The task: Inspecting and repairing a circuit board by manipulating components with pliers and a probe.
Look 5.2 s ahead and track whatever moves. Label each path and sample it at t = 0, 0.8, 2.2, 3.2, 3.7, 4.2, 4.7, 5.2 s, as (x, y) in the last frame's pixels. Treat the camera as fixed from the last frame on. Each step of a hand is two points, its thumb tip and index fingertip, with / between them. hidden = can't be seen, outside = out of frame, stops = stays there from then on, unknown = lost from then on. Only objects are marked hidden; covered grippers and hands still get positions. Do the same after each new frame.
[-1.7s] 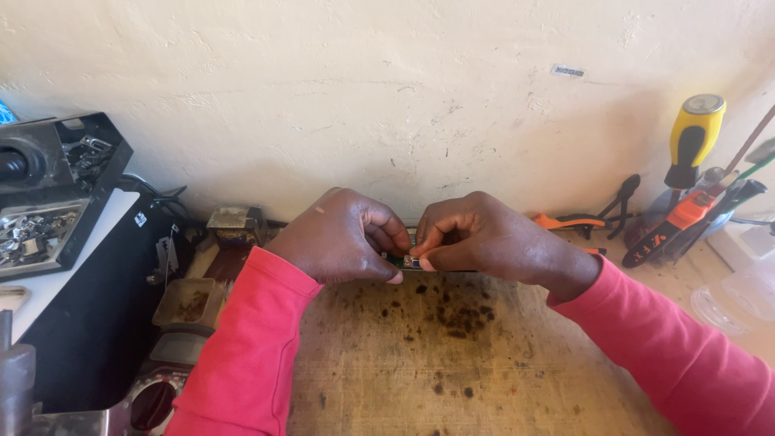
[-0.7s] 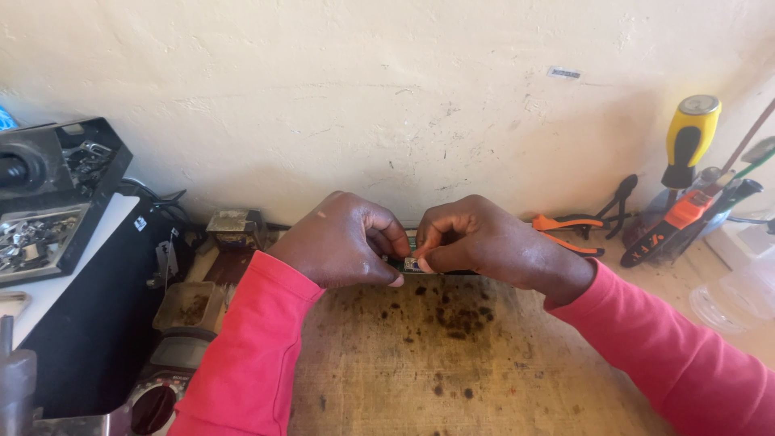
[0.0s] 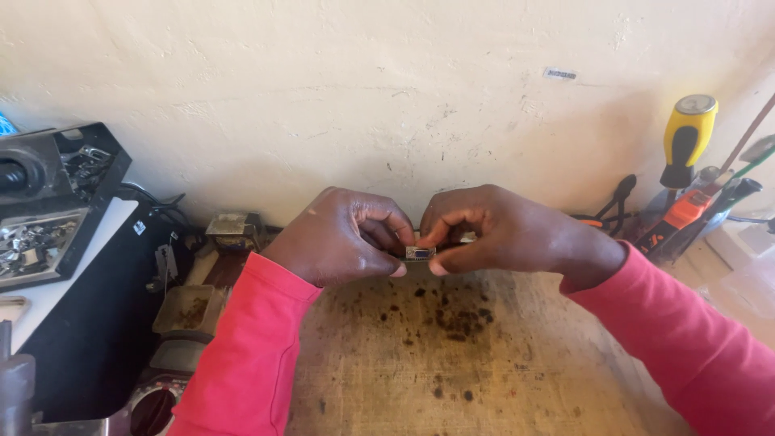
green circuit board: (419, 258) (418, 249) (419, 248) (420, 247) (420, 251) (420, 254) (416, 258) (420, 237)
small metal and blue port connector: (420, 253) (418, 243) (419, 239) (419, 239) (420, 244) (420, 248) (418, 250) (417, 225)
left hand: (403, 273)/(413, 251) (402, 263)/(409, 243) (402, 253)/(403, 241) (408, 253)/(406, 240) (414, 258)/(409, 248) (419, 264)/(410, 251) (421, 263)/(409, 248) (409, 236)/(419, 216)
right hand: (431, 268)/(429, 257) (432, 249)/(421, 245) (432, 247)/(420, 240) (436, 248)/(430, 235) (433, 253)/(431, 243) (434, 257)/(428, 247) (429, 248)/(426, 248) (425, 221)/(419, 218)

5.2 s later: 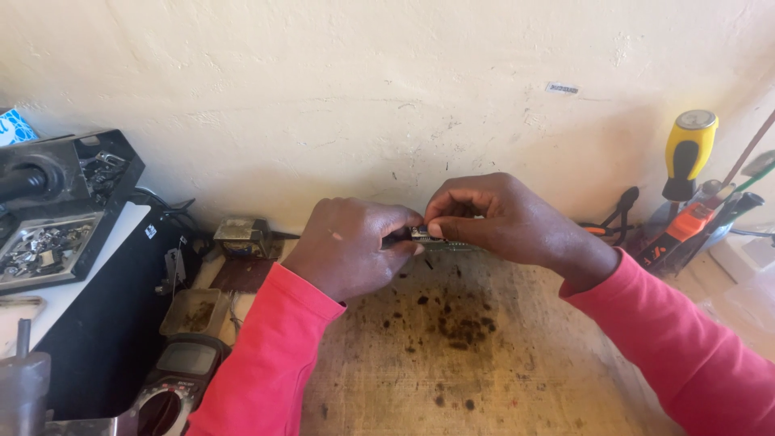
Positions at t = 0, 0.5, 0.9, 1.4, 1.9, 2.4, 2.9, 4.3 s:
green circuit board: (424, 245) (426, 235) (424, 236) (422, 240) (433, 238) (437, 303) (431, 306) (423, 329)
small metal and blue port connector: (421, 233) (423, 207) (423, 209) (428, 228) (425, 206) hidden hidden hidden
left hand: (413, 243)/(423, 224) (411, 214)/(417, 197) (412, 221)/(416, 198) (415, 238)/(422, 219) (415, 212)/(388, 159) (421, 237)/(399, 227) (412, 230)/(403, 229) (395, 243)/(394, 249)
right hand: (430, 229)/(423, 226) (445, 216)/(427, 200) (445, 219)/(429, 206) (446, 240)/(438, 233) (436, 214)/(438, 205) (430, 243)/(405, 229) (430, 243)/(406, 231) (439, 266)/(431, 269)

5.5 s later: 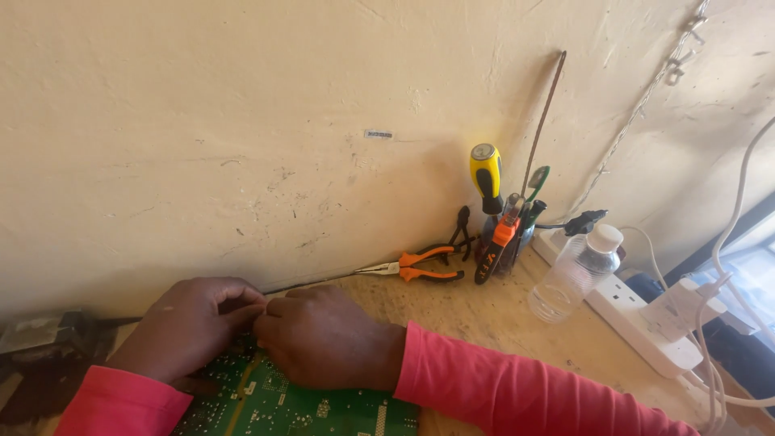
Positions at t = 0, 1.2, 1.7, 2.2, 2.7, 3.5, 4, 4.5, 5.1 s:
green circuit board: (297, 406) (330, 389) (330, 389) (330, 389) (330, 389) (310, 403) (308, 403) (307, 404) (313, 414)
thin black tweezers probe: hidden hidden (411, 170) (311, 262) (301, 264) (310, 284) (305, 288) (301, 299) (305, 322)
left hand: (265, 309)/(269, 322) (518, 220)/(519, 197) (355, 144)/(364, 130) (260, 228)/(272, 230) (269, 268)/(286, 288) (289, 338)/(296, 336) (285, 338)/(291, 336) (283, 339)/(292, 333) (288, 343)/(294, 338)
right hand: (269, 342)/(280, 342) (302, 318)/(300, 303) (268, 345)/(270, 327) (319, 280)/(301, 273) (295, 282)/(296, 284) (300, 311)/(292, 303) (306, 315)/(287, 307) (294, 322)/(279, 323) (292, 337)/(291, 342)

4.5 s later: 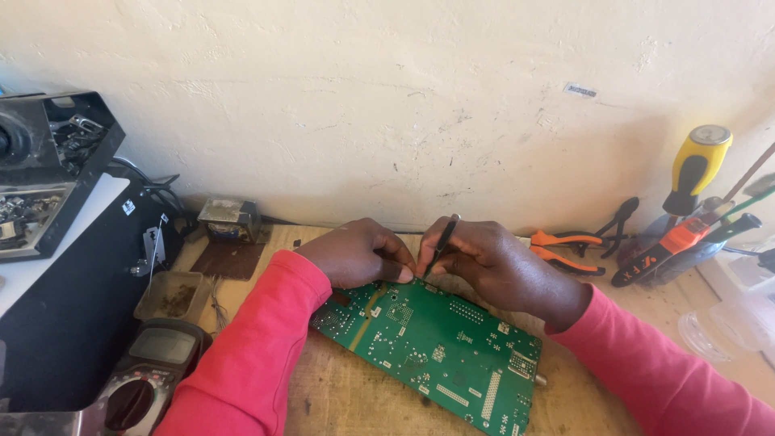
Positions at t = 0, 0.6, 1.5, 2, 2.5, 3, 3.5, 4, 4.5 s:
thin black tweezers probe: (441, 246) (439, 269) (447, 240) (438, 238) (438, 244) (438, 249) (436, 252) (438, 252) (436, 259)
right hand: (429, 266)/(417, 262) (423, 279)/(422, 283) (437, 274)/(430, 197) (435, 272)/(425, 185) (431, 274)/(424, 206) (431, 271)/(425, 221) (428, 271)/(428, 223) (431, 271)/(426, 223) (424, 276)/(420, 238)

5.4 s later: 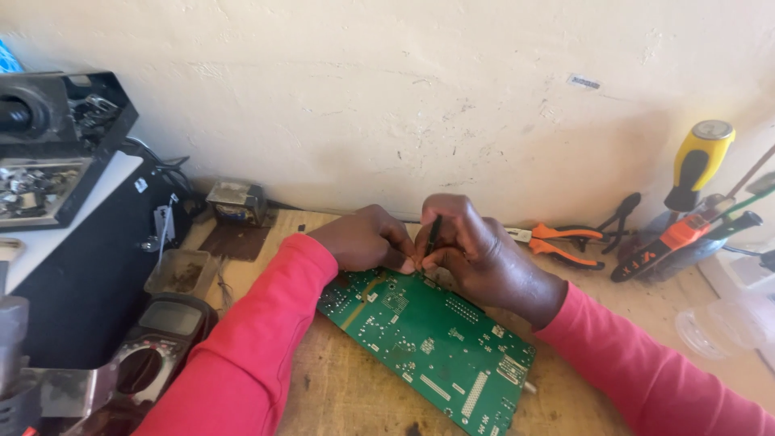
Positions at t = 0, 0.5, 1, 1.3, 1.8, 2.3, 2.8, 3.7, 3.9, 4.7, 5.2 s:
right hand: (419, 258)/(417, 216) (415, 256)/(421, 216) (419, 262)/(422, 225) (421, 265)/(424, 224) (430, 262)/(433, 202) (428, 259)/(430, 185) (426, 263)/(426, 207) (427, 261)/(424, 205) (427, 263)/(421, 207) (433, 257)/(424, 203) (430, 256)/(423, 198)

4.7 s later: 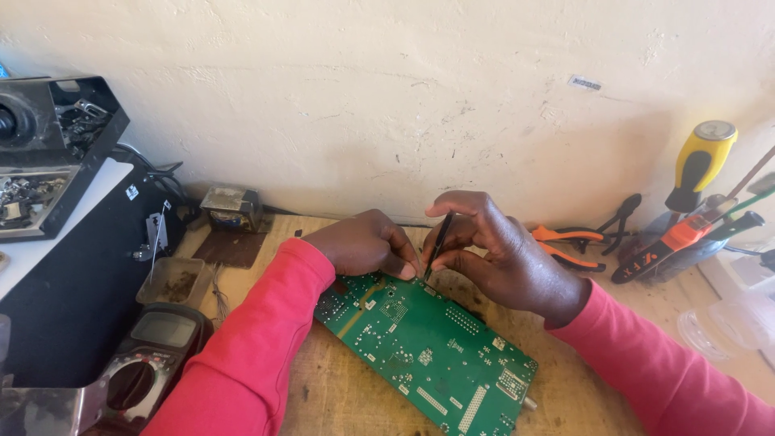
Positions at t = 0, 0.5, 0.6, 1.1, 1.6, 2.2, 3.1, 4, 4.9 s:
green circuit board: (424, 345) (424, 346) (423, 346) (421, 344) (421, 343) (419, 344) (414, 331) (420, 293) (424, 293)
thin black tweezers probe: (438, 245) (437, 242) (435, 246) (431, 261) (430, 264) (436, 264) (470, 226) hidden hidden
left hand: (414, 275)/(419, 274) (413, 275)/(420, 273) (413, 277)/(420, 274) (409, 276)/(416, 274) (408, 276)/(418, 272) (408, 275)/(417, 270) (398, 265)/(403, 265) (395, 242)/(401, 239) (403, 249)/(410, 237)
right hand: (435, 262)/(426, 207) (432, 261)/(425, 203) (431, 261)/(422, 206) (416, 274)/(419, 250) (422, 271)/(430, 243) (429, 272)/(440, 248) (465, 239)/(478, 189) (454, 227)/(428, 241) (454, 233)/(429, 236)

